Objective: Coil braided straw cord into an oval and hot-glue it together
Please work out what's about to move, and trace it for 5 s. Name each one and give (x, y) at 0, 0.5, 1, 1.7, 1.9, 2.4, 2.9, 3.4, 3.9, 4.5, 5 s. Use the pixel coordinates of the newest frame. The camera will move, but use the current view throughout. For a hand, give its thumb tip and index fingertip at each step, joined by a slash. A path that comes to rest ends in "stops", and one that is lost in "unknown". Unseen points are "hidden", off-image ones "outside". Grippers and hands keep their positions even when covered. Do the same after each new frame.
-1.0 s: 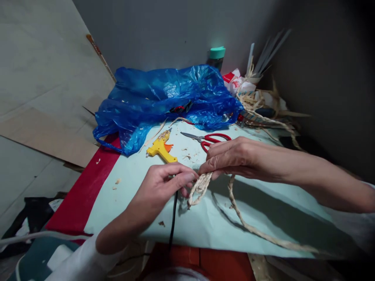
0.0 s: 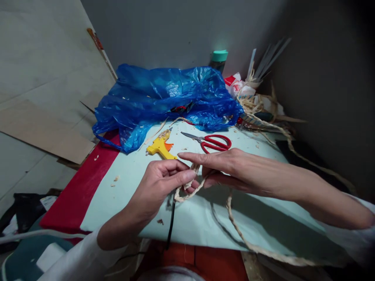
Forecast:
braided straw cord: (192, 179) (194, 180) (202, 188) (194, 177) (194, 178) (190, 179) (188, 182) (180, 160) (188, 161) (192, 167) (195, 154)
left hand: (198, 172)/(197, 180) (201, 175)/(200, 184) (210, 182)/(205, 198) (194, 185)/(194, 173) (191, 182)/(193, 174) (190, 181)/(191, 178) (199, 179)/(201, 190) (191, 152)/(194, 164) (197, 161)/(194, 175) (188, 156)/(198, 164) (199, 159)/(192, 154)
right hand: (206, 179)/(178, 158) (213, 173)/(186, 135) (207, 186)/(197, 163) (207, 182)/(207, 170) (207, 181)/(205, 176) (205, 180)/(206, 172) (199, 176)/(188, 159) (196, 149)/(198, 133) (200, 155)/(188, 137) (207, 170)/(208, 161) (211, 165)/(223, 153)

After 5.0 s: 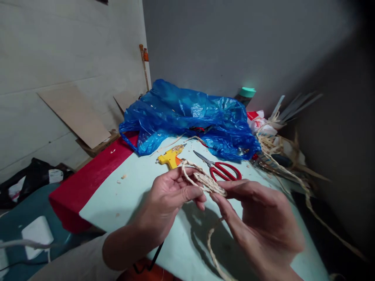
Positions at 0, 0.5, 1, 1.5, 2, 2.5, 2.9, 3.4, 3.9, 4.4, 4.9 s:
braided straw cord: (206, 181) (205, 186) (207, 189) (207, 183) (217, 204) (214, 203) (210, 201) (209, 202) (210, 199) (207, 196) (191, 181)
left hand: (208, 187)/(203, 180) (206, 182)/(203, 175) (214, 187)/(214, 190) (213, 181)/(216, 190) (222, 201)/(222, 219) (217, 202)/(218, 216) (216, 201)/(217, 215) (215, 199)/(218, 209) (215, 197)/(219, 208) (210, 194)/(209, 210) (196, 181)/(196, 197)

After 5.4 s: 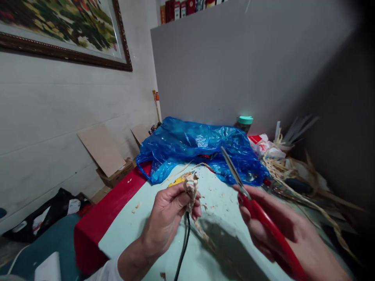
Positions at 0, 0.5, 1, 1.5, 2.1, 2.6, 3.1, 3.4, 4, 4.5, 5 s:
braided straw cord: (191, 191) (202, 207) (205, 209) (204, 205) (218, 217) (230, 237) (227, 230) (228, 226) (228, 222) (224, 218) (220, 215)
red-handled scissors: (247, 198) (231, 220) (239, 217) (246, 214) (231, 203) stops
left hand: (197, 191)/(199, 199) (199, 204)/(207, 212) (204, 208)/(210, 220) (208, 203)/(209, 212) (218, 217)/(224, 236) (230, 235)/(232, 229) (227, 240)/(231, 227) (225, 231)/(230, 222) (216, 224)/(223, 211) (212, 220)/(218, 210) (208, 217)/(215, 208)
right hand: (244, 218)/(236, 191) (229, 262)/(224, 219) unknown

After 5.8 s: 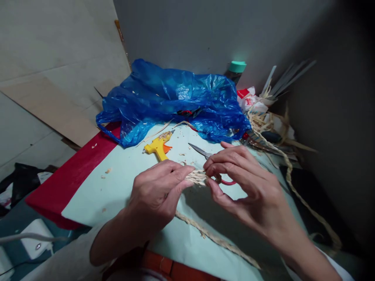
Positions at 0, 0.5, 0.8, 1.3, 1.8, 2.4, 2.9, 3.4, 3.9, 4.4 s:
left hand: (187, 178)/(199, 173) (186, 177)/(197, 171) (187, 178)/(197, 173) (185, 179)/(196, 174) (184, 175)/(193, 170) (181, 178)/(189, 165) (178, 174)/(187, 158) (186, 171)/(199, 162) (187, 176)/(198, 161) (188, 178)/(200, 167)
right hand: (211, 178)/(209, 183) (207, 188)/(199, 159) (207, 185)/(199, 176) (209, 185)/(200, 183) (207, 185)/(200, 183) (206, 186)/(202, 182) (214, 182)/(209, 176) (213, 185)/(206, 179) (208, 184)/(204, 180) (208, 180)/(199, 184)

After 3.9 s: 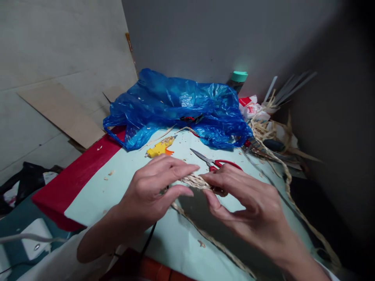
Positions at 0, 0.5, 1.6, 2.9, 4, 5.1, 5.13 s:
braided straw cord: (194, 182) (195, 185) (186, 185) (185, 189) (174, 222) (167, 165) (169, 166)
left hand: (187, 181)/(198, 167) (188, 183)/(200, 172) (185, 190)/(192, 182) (185, 183)/(181, 188) (189, 208)/(188, 209) (172, 164)/(172, 150) (173, 165)/(171, 146)
right hand: (207, 190)/(203, 186) (208, 186)/(199, 189) (197, 194)/(195, 188) (209, 195)/(197, 185) (194, 190)/(166, 176) (187, 177)/(170, 174) (188, 177)/(170, 174)

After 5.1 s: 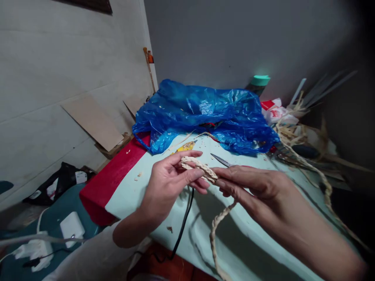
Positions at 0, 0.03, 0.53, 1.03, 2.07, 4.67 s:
braided straw cord: (200, 169) (201, 170) (208, 177) (206, 181) (183, 156) (194, 168)
left hand: (207, 168)/(203, 155) (207, 169)/(201, 151) (204, 172)/(205, 170) (201, 172)/(201, 172) (178, 152)/(179, 149) (188, 164)/(191, 152)
right hand: (221, 181)/(203, 178) (221, 181)/(203, 178) (221, 182)/(206, 186) (216, 184)/(204, 182) (241, 126)/(240, 130) unknown

